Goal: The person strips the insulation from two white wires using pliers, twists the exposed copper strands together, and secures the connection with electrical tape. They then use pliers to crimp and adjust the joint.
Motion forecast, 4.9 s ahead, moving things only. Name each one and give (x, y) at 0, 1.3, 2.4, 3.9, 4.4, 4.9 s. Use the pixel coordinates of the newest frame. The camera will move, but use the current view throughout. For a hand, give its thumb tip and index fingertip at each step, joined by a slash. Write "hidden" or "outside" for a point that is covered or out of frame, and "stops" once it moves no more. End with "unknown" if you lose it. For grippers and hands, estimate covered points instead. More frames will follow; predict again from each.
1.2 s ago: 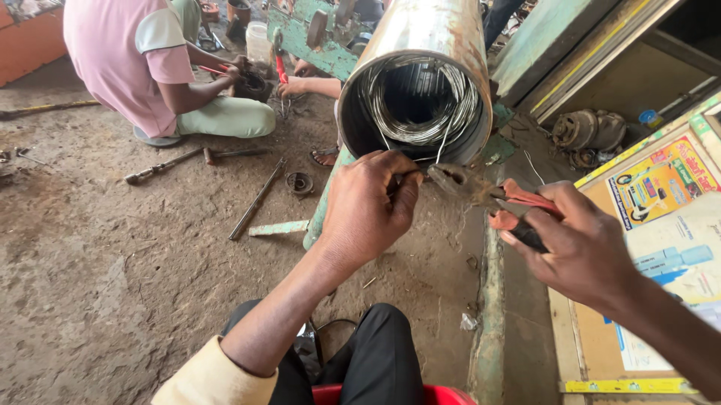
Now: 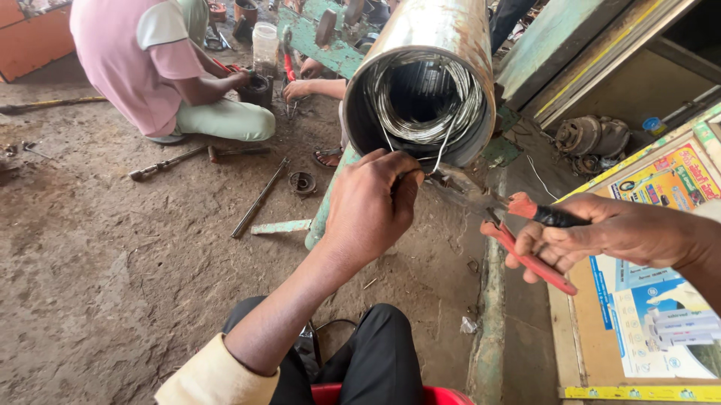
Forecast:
red-handled pliers: (501, 214) (465, 213) (513, 170) (481, 223) (468, 283) (435, 297)
pair of white wires: (431, 171) (440, 174) (433, 162) (415, 164) (416, 159) (400, 177)
left hand: (416, 177)/(416, 173) (418, 175)/(419, 173) (408, 181)/(411, 173) (408, 183)/(406, 179) (395, 169)/(390, 155) (159, 22)/(296, 18)
right hand: (552, 236)/(521, 253) (465, 248)/(471, 246) (610, 190)/(580, 145) (521, 252)/(523, 215) (450, 278)/(454, 270) (413, 313)/(410, 310)

